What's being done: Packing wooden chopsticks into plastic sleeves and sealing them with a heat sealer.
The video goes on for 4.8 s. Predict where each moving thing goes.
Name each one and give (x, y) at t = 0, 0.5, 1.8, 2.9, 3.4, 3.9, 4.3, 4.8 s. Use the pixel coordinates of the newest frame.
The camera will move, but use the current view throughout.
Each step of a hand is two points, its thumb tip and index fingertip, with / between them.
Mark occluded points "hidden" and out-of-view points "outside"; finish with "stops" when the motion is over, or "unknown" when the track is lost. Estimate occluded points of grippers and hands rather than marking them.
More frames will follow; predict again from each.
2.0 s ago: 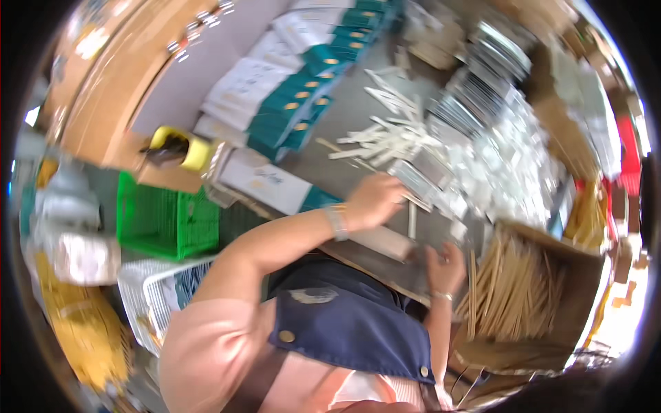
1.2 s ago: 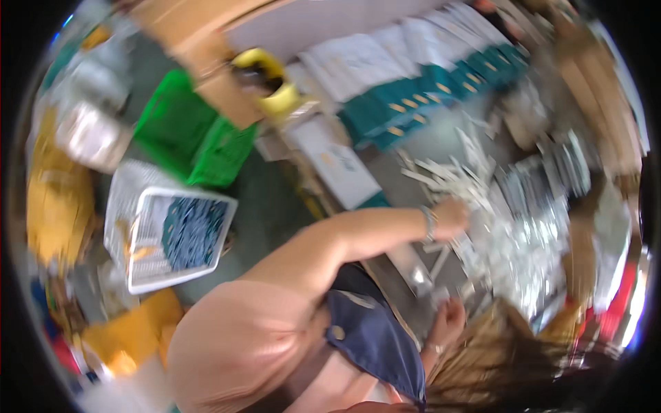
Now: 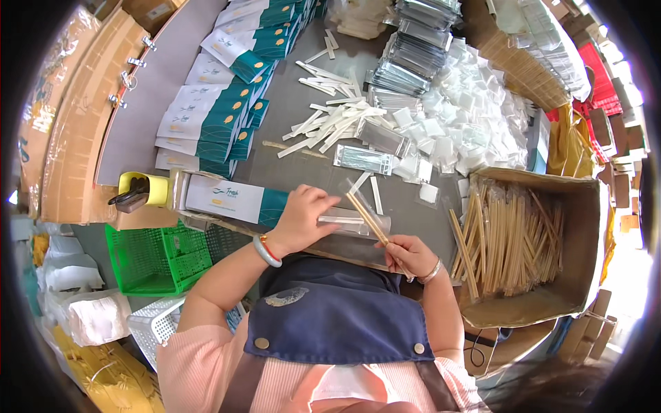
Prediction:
flat metal guide plate: (353, 224) (353, 224) (353, 224) (362, 208) (346, 224) stops
white and teal sleeve: (243, 202) (243, 202) (246, 203) (211, 129) (201, 145) stops
wrapped pair of chopsticks: (370, 220) (354, 220) (358, 223) hidden hidden hidden hidden hidden
white wrapped toothpick: hidden hidden hidden hidden hidden (299, 144) (331, 174) hidden
left hand: (333, 221)/(333, 210) (304, 188)/(301, 186) (302, 234)/(314, 214) (268, 169)/(277, 155) (310, 216)/(287, 175) (288, 150)/(284, 144) (324, 170)/(320, 169) (349, 168)/(355, 149)
right hand: (387, 245)/(376, 248) (402, 239)/(395, 239) (404, 230)/(407, 225) (381, 235)/(395, 205) (361, 243)/(367, 212) (577, 352)/(571, 364) (493, 403)/(477, 395) (452, 254)/(481, 239)

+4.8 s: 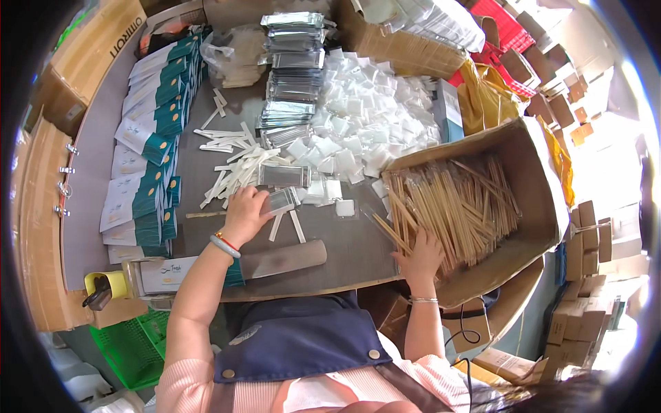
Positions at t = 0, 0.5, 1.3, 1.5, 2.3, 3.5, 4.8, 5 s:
white and teal sleeve: (189, 274) (189, 274) (189, 274) (189, 274) (189, 274) (191, 266) (136, 239) (136, 239)
bunch of wrapped chopsticks: (401, 222) (397, 218) (315, 219) (301, 228) (335, 241) (293, 244) (347, 177) (345, 183)
silver foil packet: (279, 201) (273, 203) (241, 228) (251, 232) (273, 265) hidden hidden hidden
small white square packet: (345, 208) (345, 208) (315, 247) (292, 255) hidden hidden hidden hidden
white wrapped toothpick: (297, 226) (297, 226) (297, 226) (297, 226) (297, 226) (297, 226) (297, 226) (281, 222)
left hand: (269, 214)/(267, 195) (259, 209)/(261, 197) (227, 235)/(228, 222) (238, 240)/(241, 226) (242, 257)/(240, 256) (244, 274)/(250, 265) (292, 225)/(282, 224) (287, 224)/(279, 224)
right hand: (398, 253)/(420, 228) (401, 241)/(411, 234) (319, 243)/(329, 237) (304, 256)/(312, 244) (334, 270)/(340, 265) (311, 273)/(315, 242) (335, 199)/(354, 194) (335, 203)/(353, 194)

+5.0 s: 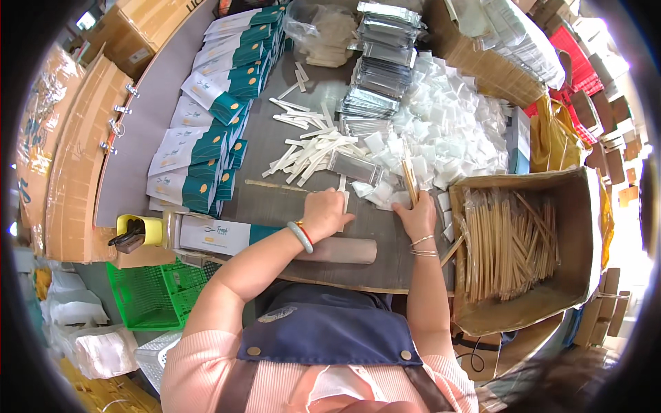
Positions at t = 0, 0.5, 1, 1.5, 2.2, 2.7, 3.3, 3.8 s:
white and teal sleeve: (238, 237) (238, 237) (238, 237) (238, 237) (238, 237) (235, 241) (251, 242) (186, 195)
bunch of wrapped chopsticks: (411, 186) (417, 210) (402, 238) (388, 253) (398, 247) (374, 235) (345, 229) (357, 232)
wrapped pair of chopsticks: hidden hidden hidden (361, 233) (343, 253) (338, 254) hidden hidden
silver foil packet: (354, 167) (354, 167) (354, 173) (338, 253) (336, 252) (336, 252) hidden hidden
small white square packet: (401, 200) (399, 223) (340, 248) hidden hidden hidden hidden hidden
left hand: (346, 212)/(338, 210) (337, 210)/(334, 208) (342, 173)/(346, 161) (329, 254)/(336, 235) (292, 237)/(291, 233) (295, 265)/(303, 246) (308, 262)/(321, 243) (258, 207)/(254, 187)
right hand: (397, 204)/(415, 199) (407, 224)/(410, 219) (393, 248)/(391, 240) (381, 262)/(377, 259) (394, 269)/(396, 267) (376, 255)/(384, 252) (332, 261)/(342, 237) (362, 260)/(376, 236)

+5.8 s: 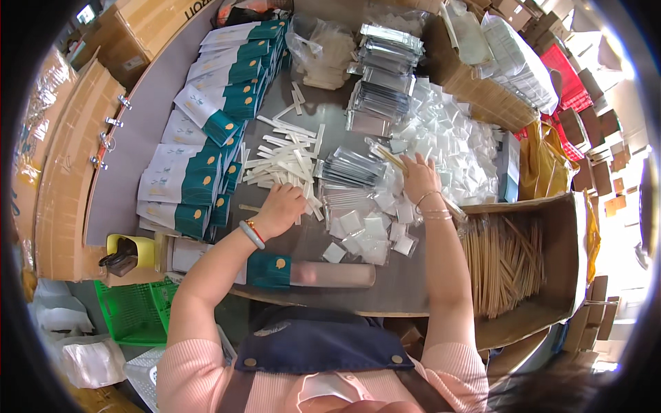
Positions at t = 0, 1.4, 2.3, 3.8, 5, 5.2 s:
bunch of wrapped chopsticks: (397, 163) (392, 217) (403, 241) (399, 237) (344, 282) (350, 281)
silver foil packet: hidden hidden hidden (350, 196) (322, 286) (322, 286)
small white square packet: hidden hidden (379, 255) (341, 274) hidden hidden
left hand: (301, 214)/(301, 208) (341, 164)/(359, 145) (313, 184)/(314, 167) (336, 196)/(338, 184) (317, 264)/(319, 257) (308, 259)/(310, 256)
right hand: (405, 172)/(399, 158) (386, 235)/(397, 229) (388, 252)/(391, 249) (389, 251)/(393, 244) (338, 289)/(332, 289) (343, 283)/(335, 290)

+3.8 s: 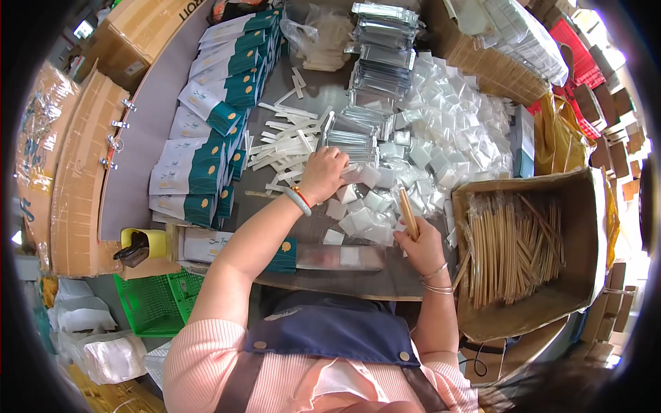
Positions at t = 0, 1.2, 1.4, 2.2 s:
bunch of wrapped chopsticks: (409, 217) (351, 265) (357, 263) (380, 244)
wrapped pair of chopsticks: hidden (336, 253) (339, 266) (340, 254)
silver foil packet: (353, 174) (321, 268) stops
left hand: (343, 176)/(345, 164) (321, 245)/(324, 239) (313, 241)/(315, 238) (295, 273)/(302, 252)
right hand: (399, 231)/(403, 224) (346, 272)/(340, 272) (350, 266)/(343, 273) (381, 256)/(385, 256)

